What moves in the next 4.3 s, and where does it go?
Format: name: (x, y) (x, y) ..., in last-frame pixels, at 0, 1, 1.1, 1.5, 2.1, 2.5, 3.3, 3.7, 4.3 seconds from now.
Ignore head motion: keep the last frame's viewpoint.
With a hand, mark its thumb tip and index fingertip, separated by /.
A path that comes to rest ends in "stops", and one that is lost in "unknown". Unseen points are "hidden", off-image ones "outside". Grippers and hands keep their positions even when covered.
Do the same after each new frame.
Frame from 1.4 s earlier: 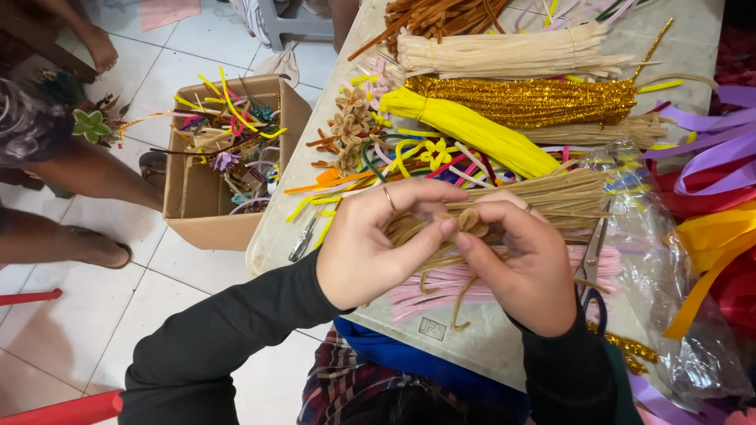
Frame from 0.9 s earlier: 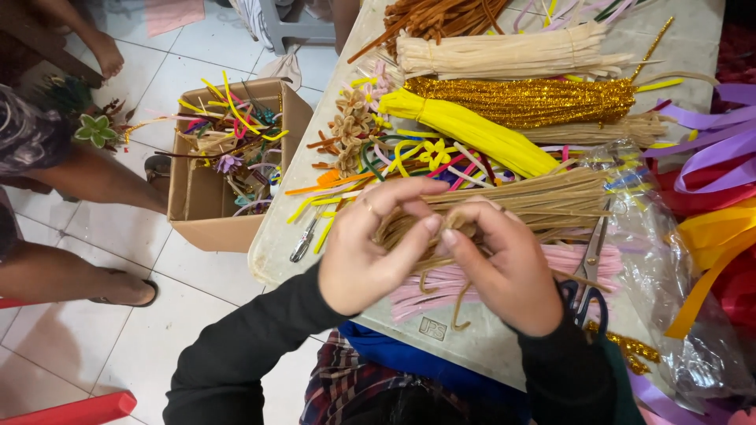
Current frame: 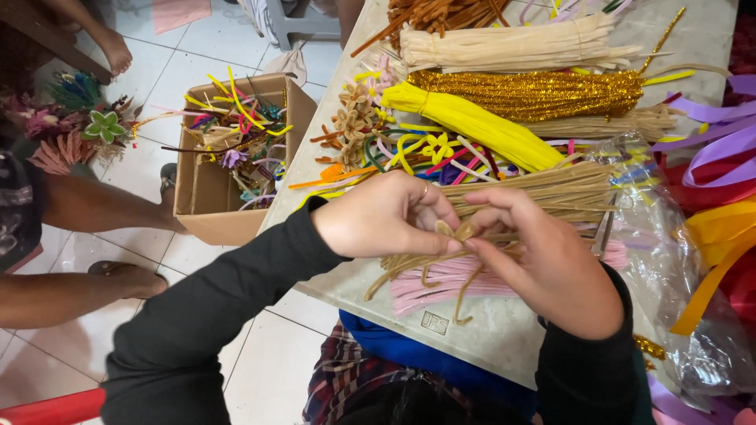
tan pipe cleaner flower with long stem: (456, 234) (459, 227) (459, 212) (467, 201) (471, 197) (475, 175) (484, 183) (484, 193) (496, 167)
left hand: (457, 251)/(455, 236) (461, 242)/(460, 235) (458, 221)/(457, 213) (464, 199)/(457, 179) (466, 195)/(465, 191) (458, 176)/(456, 162) (477, 186)/(471, 172) (479, 192)/(474, 177) (482, 158)/(491, 158)
right hand: (469, 249)/(468, 201) (469, 217)/(473, 208) (540, 202)/(548, 191) (467, 220)/(469, 214) (474, 204)/(481, 206) (484, 206)/(492, 179) (471, 198)/(476, 199) (503, 193)/(500, 190) (511, 178)/(512, 186)

